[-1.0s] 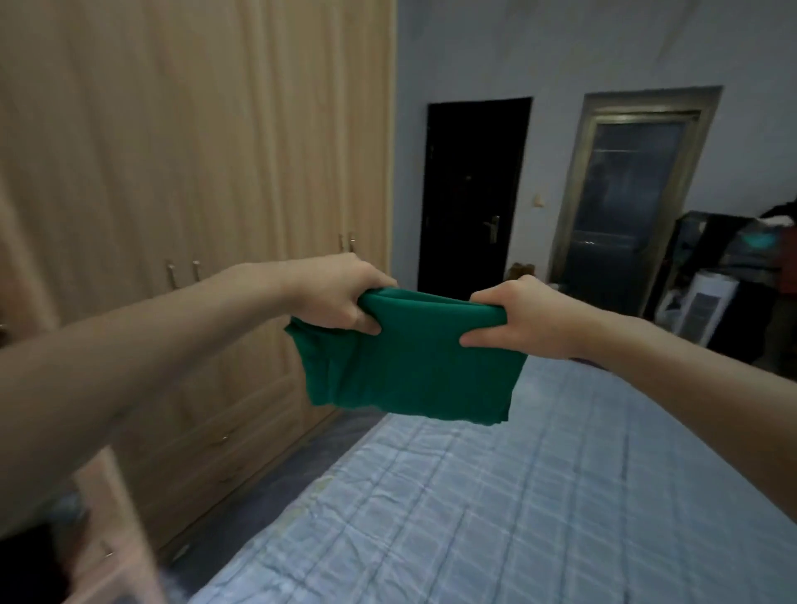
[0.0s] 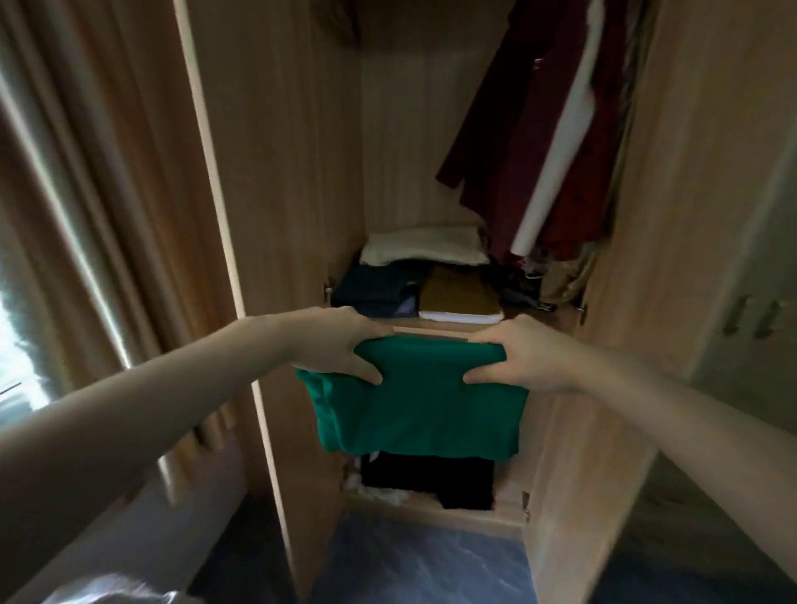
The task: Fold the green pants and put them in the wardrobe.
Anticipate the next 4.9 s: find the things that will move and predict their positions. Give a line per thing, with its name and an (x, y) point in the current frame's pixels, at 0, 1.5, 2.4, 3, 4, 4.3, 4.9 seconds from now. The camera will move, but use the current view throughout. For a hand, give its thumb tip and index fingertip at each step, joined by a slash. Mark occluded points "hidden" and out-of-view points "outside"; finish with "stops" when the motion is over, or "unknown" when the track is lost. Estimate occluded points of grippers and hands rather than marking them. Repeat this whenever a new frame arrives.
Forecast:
folded green pants: (420, 397) (389, 230) (380, 283) stops
light wooden wardrobe door: (271, 237) (271, 237) (271, 237) (271, 237) (271, 237) (271, 237) (239, 200)
left hand: (388, 375)/(403, 348) (361, 232)/(372, 220) (377, 281)/(373, 267) (379, 272)/(376, 265) (314, 342)/(313, 327) (259, 292)/(269, 279) (273, 288)/(298, 262)
right hand: (459, 376)/(462, 372) (406, 243)/(402, 231) (382, 279)/(391, 268) (383, 275)/(392, 264) (358, 322)/(363, 301) (331, 321)/(337, 300) (398, 315)/(410, 286)

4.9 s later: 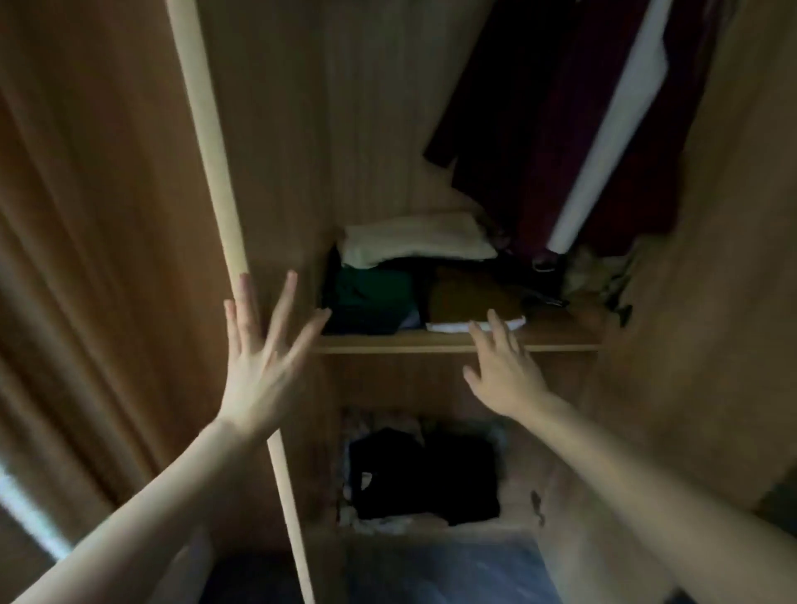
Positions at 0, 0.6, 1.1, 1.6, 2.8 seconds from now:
light wooden wardrobe door: (268, 237) (393, 215) (394, 198) (374, 180) (351, 179)
light wooden wardrobe door: (722, 286) outside (790, 204) (621, 167) (596, 163)
left hand: (282, 354)/(319, 306) (449, 335)/(465, 320) (495, 296)/(509, 276) (501, 281)/(486, 219) (466, 254)/(470, 199)
right hand: (463, 364)/(472, 318) outside outside (525, 265)/(565, 211) (500, 270)/(509, 213)

